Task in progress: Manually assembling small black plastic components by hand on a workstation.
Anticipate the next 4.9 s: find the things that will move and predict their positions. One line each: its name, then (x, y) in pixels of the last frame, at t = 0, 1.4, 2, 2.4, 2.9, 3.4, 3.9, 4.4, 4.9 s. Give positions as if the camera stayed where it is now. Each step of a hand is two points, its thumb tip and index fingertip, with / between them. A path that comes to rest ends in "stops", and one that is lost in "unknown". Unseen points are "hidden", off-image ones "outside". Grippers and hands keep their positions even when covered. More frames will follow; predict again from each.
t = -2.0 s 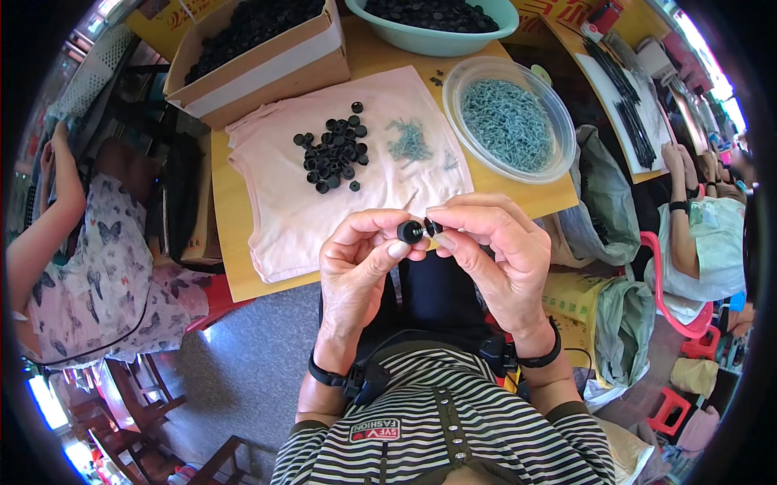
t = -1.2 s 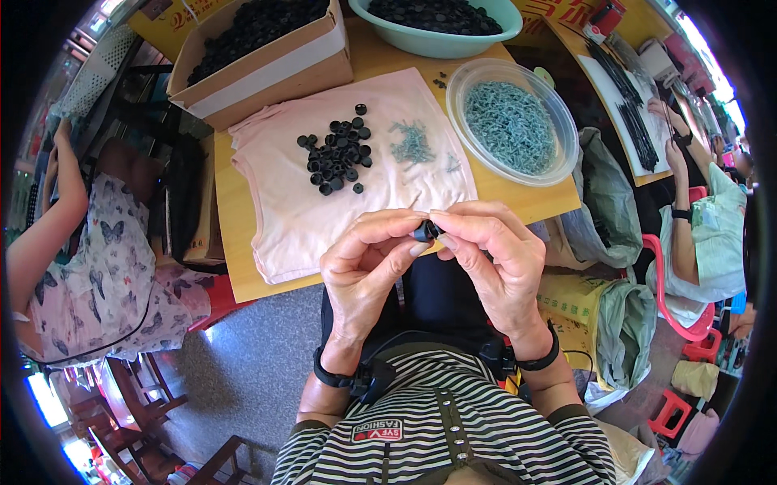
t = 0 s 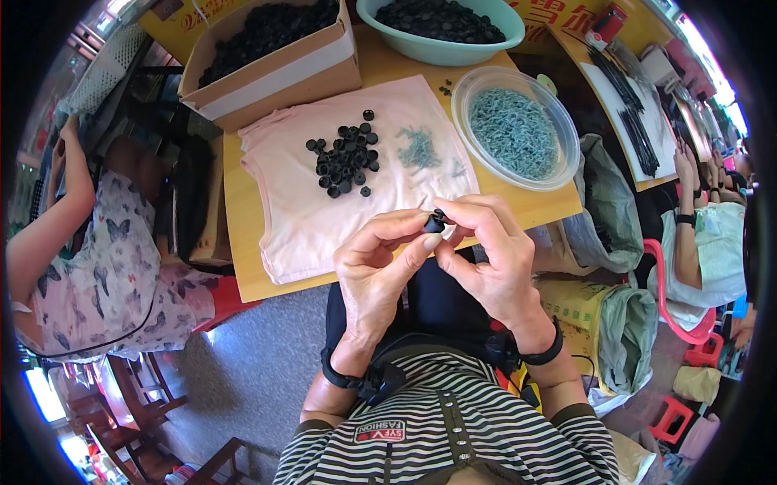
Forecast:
small black plastic insert: (365, 192) (362, 191) (438, 199) (444, 206) (455, 202) (431, 220) (416, 224) (423, 197) (423, 203)
tiny metal spring: hidden hidden hidden hidden (413, 193) (417, 215) (419, 227) (421, 201) (422, 202)
left hand: (430, 245)/(422, 220) (370, 205)/(363, 195) (414, 207)/(413, 193) (411, 176)/(408, 170) (408, 197)/(404, 178) (411, 227)/(408, 215) (410, 237)/(403, 224) (384, 192)/(378, 177) (374, 145)/(362, 136)
right hand: (442, 239)/(441, 205) (426, 108)/(425, 97) (441, 210)/(431, 209) (444, 220)/(446, 211) (460, 215)/(452, 199) (456, 220)/(435, 206) (441, 225)/(423, 215) (434, 208)/(426, 198) (428, 217)/(420, 205)

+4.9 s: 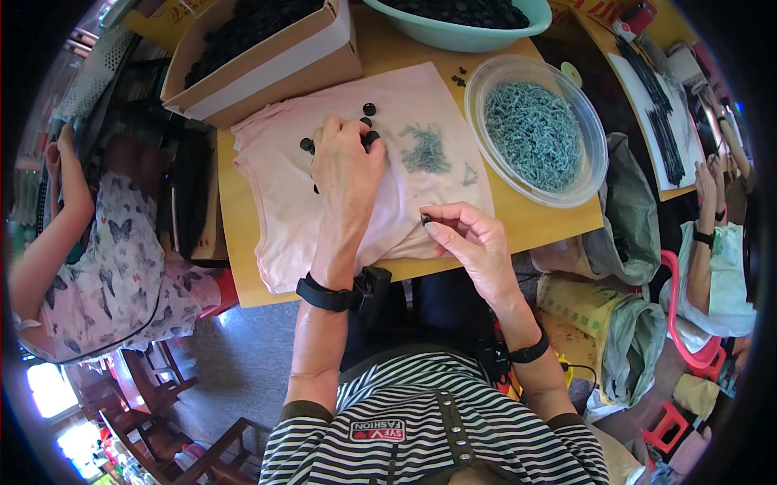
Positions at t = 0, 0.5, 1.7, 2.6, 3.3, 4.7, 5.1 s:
small black plastic insert: (426, 219) (431, 219) (424, 267) (419, 258) (425, 235) hidden hidden
black plastic cap: (370, 138) (378, 180) (390, 260) (409, 254) (419, 244) hidden hidden
tiny metal spring: (426, 216) (426, 219) (410, 267) hidden hidden hidden hidden
left hand: (377, 142)/(364, 132) (376, 194)/(368, 167) (389, 277)/(376, 247) (407, 273)/(396, 247) (418, 263)/(407, 243) (317, 193)/(311, 173) (349, 201)/(344, 178)
right hand: (433, 229)/(425, 213) (440, 234)/(430, 214) (435, 284)/(434, 254) (438, 275)/(432, 245) (436, 254)/(427, 223) (398, 90)/(385, 72) (374, 162)/(360, 152)

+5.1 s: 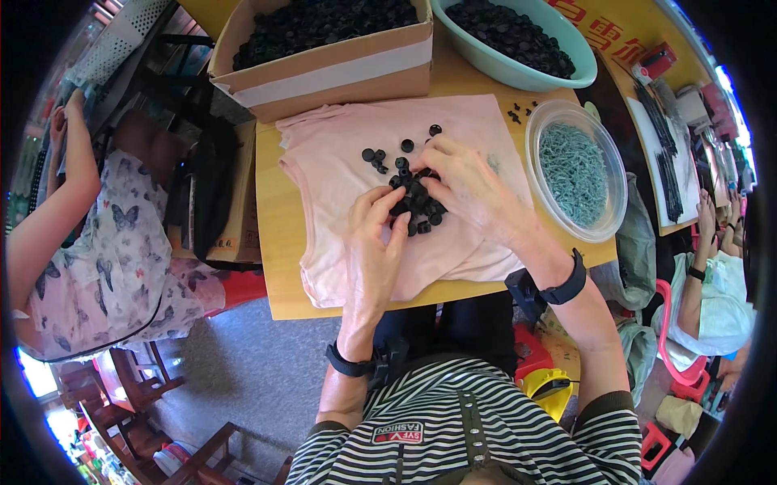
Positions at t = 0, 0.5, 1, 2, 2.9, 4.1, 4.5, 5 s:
small black plastic insert: hidden hidden hidden hidden hidden (511, 250) (511, 249) (535, 259)
tiny metal spring: hidden hidden hidden hidden hidden (475, 233) (489, 265) (527, 268)
left hand: (404, 217)/(401, 193) (420, 229)/(422, 209) (374, 213)/(372, 203) (360, 219)/(358, 204) (504, 208)/(498, 199) (469, 239)/(464, 234) (482, 271)/(477, 266) (518, 276)/(512, 269)
right hand: (433, 182)/(422, 169) (387, 166)/(393, 151) (383, 201)/(380, 181) (456, 241)/(458, 227) (512, 265)/(513, 254) (522, 253)/(525, 238) (516, 259)/(519, 246) (552, 260)/(529, 248)

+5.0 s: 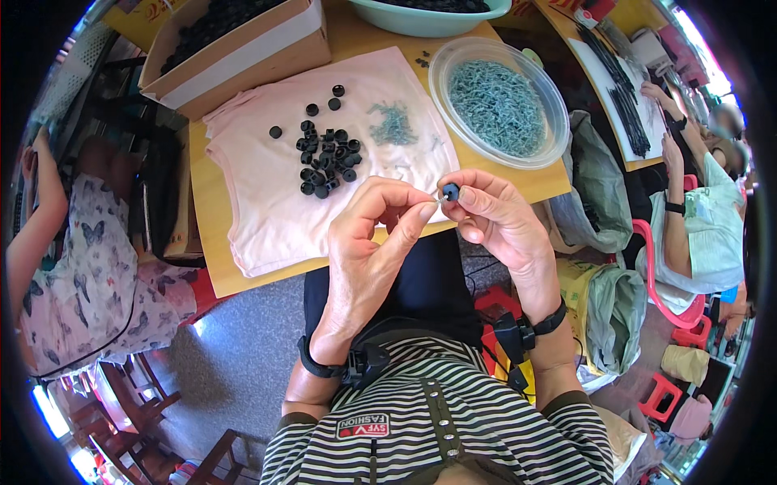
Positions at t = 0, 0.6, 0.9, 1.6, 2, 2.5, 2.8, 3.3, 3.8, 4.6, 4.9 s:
small black plastic insert: (450, 192) (428, 209) (427, 209) (419, 193) (422, 187) (415, 190) (428, 191) (427, 186) (434, 186) (405, 208) (405, 210)
black plastic cap: hidden hidden hidden (351, 150) (363, 145) (386, 193) (396, 203) (400, 206) (395, 213) (381, 212) (391, 212)
tiny metal spring: (438, 200) (420, 209) (421, 214) hidden hidden (405, 193) (414, 195) (419, 189) (432, 190) (391, 211) hidden
left hand: (428, 210)/(423, 205) (409, 218)/(405, 213) (411, 221)/(409, 211) (360, 155)/(347, 141) (361, 158)/(349, 144) (391, 209)/(383, 175) (393, 224)/(386, 188) (395, 226)/(388, 196) (392, 234)/(383, 202) (376, 230)/(363, 197) (385, 231)/(377, 200)
right hand: (470, 189)/(443, 182) (441, 213)/(427, 200) (438, 213)/(427, 203) (430, 201)/(422, 189) (432, 195)/(425, 185) (425, 206)/(415, 180) (446, 199)/(427, 176) (452, 184)/(427, 177) (455, 183)/(426, 177) (416, 220)/(414, 194) (415, 226)/(415, 197)

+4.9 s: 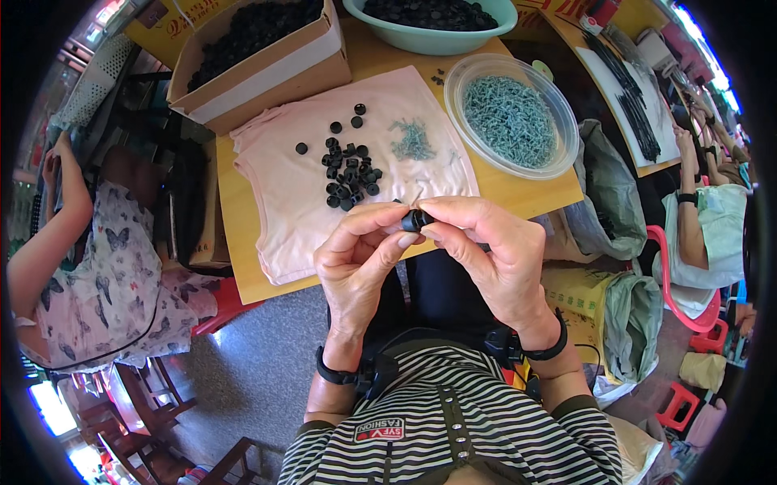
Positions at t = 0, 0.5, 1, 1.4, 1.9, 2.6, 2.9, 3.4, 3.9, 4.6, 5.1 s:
small black plastic insert: (424, 218) (422, 214) (420, 206) (414, 200) (401, 190) (413, 202) (413, 201) (412, 202) (409, 200) (414, 196) (401, 184)
black plastic cap: (412, 221) (414, 218) (414, 214) (412, 208) (397, 198) (407, 209) (408, 207) (408, 209) (405, 207) (412, 202) (401, 192)
left hand: (406, 238)/(398, 209) (410, 235)/(405, 208) (414, 231)/(402, 207) (409, 225)/(399, 206) (401, 216)/(390, 198) (408, 229)/(395, 204) (408, 226)/(397, 207) (408, 226)/(398, 207) (406, 223)/(397, 206) (410, 214)/(402, 199) (380, 201)/(387, 192)
right hand: (434, 233)/(433, 206) (442, 227)/(432, 197) (432, 228)/(425, 195) (422, 219)/(420, 190) (417, 209)/(406, 178) (427, 208)/(420, 187) (428, 207)/(424, 185) (429, 214)/(421, 189) (420, 218)/(415, 190) (423, 211)/(421, 189) (416, 203)/(413, 175)

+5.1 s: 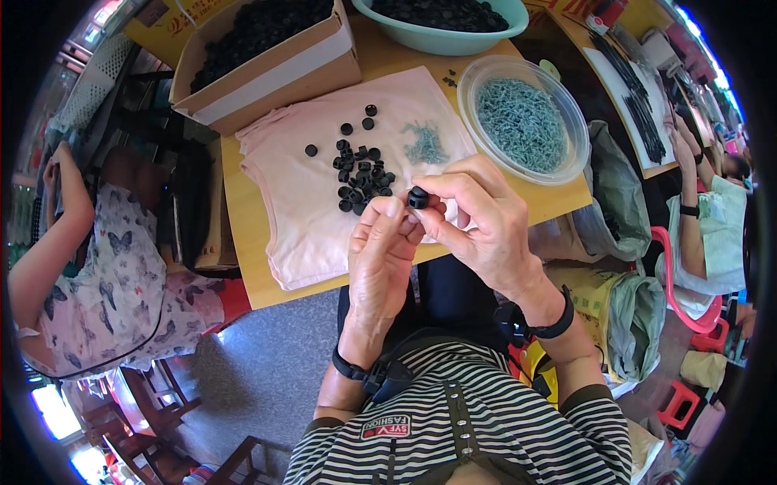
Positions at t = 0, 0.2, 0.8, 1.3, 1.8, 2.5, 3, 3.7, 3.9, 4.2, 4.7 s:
black plastic cap: (418, 200) (421, 202) (427, 208) (417, 184) hidden hidden hidden hidden hidden hidden hidden
small black plastic insert: hidden hidden hidden hidden (409, 210) (409, 210) (409, 209) (457, 198) (458, 198) (464, 192) (470, 209)
left hand: (396, 208)/(402, 199) (400, 211)/(412, 203) (405, 212)/(424, 203) (392, 191)/(415, 187) (356, 210)/(378, 200) (351, 227)/(360, 218) (384, 219)/(386, 210) (425, 191)/(424, 182) (425, 190)/(424, 182) (425, 189)/(422, 183) (451, 218)/(446, 212)
right hand: (431, 211)/(430, 183) (433, 213)/(435, 189) (437, 216)/(441, 195) (423, 196)/(430, 181) outside (435, 204)/(431, 192) (422, 216)/(419, 207) (467, 215)/(463, 206) (467, 215)/(462, 203) (466, 207)/(462, 193) (486, 204)/(467, 199)

